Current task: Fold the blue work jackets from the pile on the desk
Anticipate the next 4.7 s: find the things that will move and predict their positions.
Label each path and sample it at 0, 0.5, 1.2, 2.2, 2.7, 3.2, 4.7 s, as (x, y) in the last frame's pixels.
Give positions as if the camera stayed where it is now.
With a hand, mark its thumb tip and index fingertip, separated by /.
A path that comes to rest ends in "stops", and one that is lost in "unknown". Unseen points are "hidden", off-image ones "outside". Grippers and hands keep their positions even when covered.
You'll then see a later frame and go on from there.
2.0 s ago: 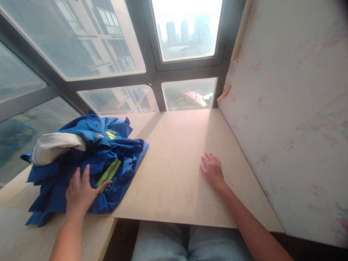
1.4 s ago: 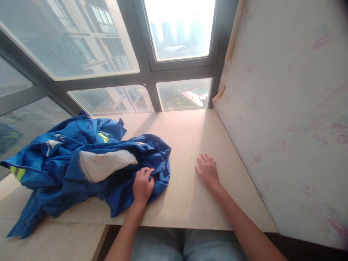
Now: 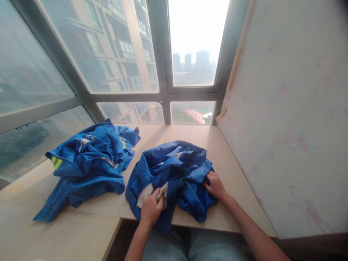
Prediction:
blue work jacket with yellow reflective stripes: (171, 178) (185, 173) (183, 174) (183, 180) (188, 176) (189, 179) (185, 171)
left hand: (162, 195)/(164, 191) (144, 183)/(147, 182) (165, 192)/(168, 187) (169, 198)/(173, 195) unknown
right hand: (204, 181)/(203, 178) (228, 153)/(224, 152) (208, 163)/(202, 161) (207, 145)/(204, 141) (181, 171)/(180, 166) (214, 184)/(213, 174) (211, 185)/(210, 189)

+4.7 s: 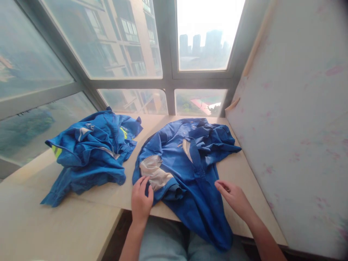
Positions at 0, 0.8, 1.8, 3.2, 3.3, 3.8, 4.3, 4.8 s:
blue work jacket with yellow reflective stripes: (188, 167) (183, 175) (188, 178) (179, 152) (181, 152) (183, 160) stops
left hand: (151, 186)/(150, 178) (106, 174)/(101, 171) (184, 198)/(185, 187) (171, 162)/(176, 155) (171, 162)/(176, 156) (166, 190)/(175, 185) (177, 209)/(186, 198) (184, 208)/(191, 198)
right hand: (215, 185)/(214, 188) (232, 158)/(227, 155) (190, 170)/(189, 160) (196, 145)/(190, 142) (206, 157)/(198, 155) (220, 189)/(210, 179) (210, 193)/(203, 186) (206, 194)/(203, 190)

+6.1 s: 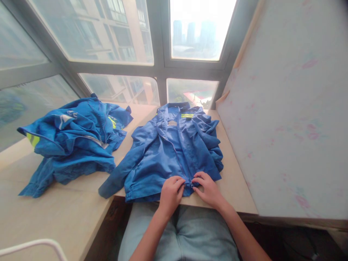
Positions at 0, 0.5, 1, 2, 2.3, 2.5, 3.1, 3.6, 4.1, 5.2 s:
left hand: (183, 185)/(186, 183) (183, 199)/(189, 194) (189, 178)/(190, 184) (190, 180)/(191, 181) (185, 194)/(187, 193) (185, 198)/(185, 194) (187, 181)/(189, 184) (188, 180)/(189, 187) (186, 181)/(189, 188) (187, 184)/(187, 193)

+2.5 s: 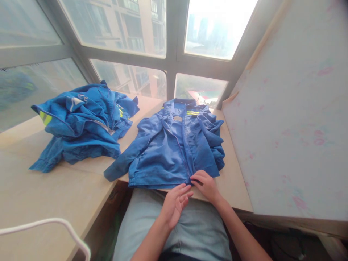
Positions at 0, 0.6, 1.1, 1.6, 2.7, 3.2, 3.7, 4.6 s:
left hand: (186, 189)/(186, 186) (189, 173)/(190, 177) (189, 172)/(190, 179) (188, 174)/(189, 181) (188, 176)/(187, 185) (189, 173)/(190, 185) stops
right hand: (193, 180)/(190, 180) (194, 179)/(192, 180) (194, 178)/(193, 179) (193, 178)/(191, 179) (191, 178)/(190, 181) (191, 179)/(190, 182) (191, 178)/(187, 178) (190, 178)/(184, 176)

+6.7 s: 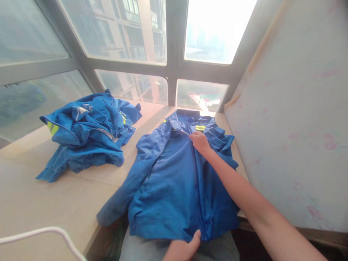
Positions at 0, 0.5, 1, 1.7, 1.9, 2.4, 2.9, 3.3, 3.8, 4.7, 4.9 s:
blue work jacket with yellow reflective stripes: (182, 174) (182, 177) (185, 176) (183, 176) (183, 176) (184, 175) (184, 166) (179, 151) (182, 153) (185, 158) (185, 160)
left hand: (199, 234)/(198, 233) (193, 188)/(194, 185) (191, 161)/(191, 161) (192, 171)/(191, 171) (191, 170)/(191, 170) (147, 171)/(148, 165) (149, 147)/(143, 139) (146, 166)/(140, 162) (133, 168)/(126, 160) (143, 204)/(154, 189) (133, 201)/(143, 187)
right hand: (193, 138)/(188, 139) (190, 141)/(187, 142) (192, 141)/(189, 143) (195, 135)/(192, 130) (198, 141)/(195, 139) (208, 157)/(206, 151) (191, 153)/(193, 145) (191, 135)/(193, 131) (193, 140)/(196, 134) (229, 198)/(226, 183) (232, 179)/(228, 172)

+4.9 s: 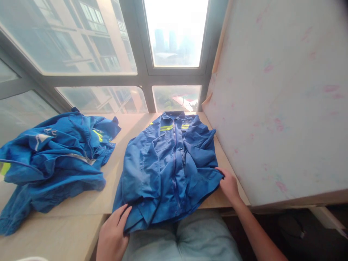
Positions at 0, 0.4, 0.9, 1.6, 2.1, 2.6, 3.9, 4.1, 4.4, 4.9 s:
blue work jacket with yellow reflective stripes: (171, 167) (171, 164) (176, 176) (175, 174) (175, 171) (175, 169) (170, 153) (169, 150) (167, 152) (170, 155)
left hand: (121, 227)/(131, 208) (108, 220)/(112, 208) (104, 233)/(111, 224) (175, 210)/(176, 198) (173, 217)/(177, 199) (175, 217)/(179, 197) (173, 191)/(175, 176) (171, 191)/(173, 176) (167, 197)/(170, 182) (175, 165)/(174, 156)
right hand: (219, 174)/(214, 169) (244, 157)/(237, 149) (256, 223)/(240, 213) (165, 178)/(162, 169) (171, 163)/(173, 153) (169, 143)/(171, 136) (165, 136)/(167, 130) (163, 132)/(164, 127) (165, 149)/(166, 142) (180, 154)/(179, 146)

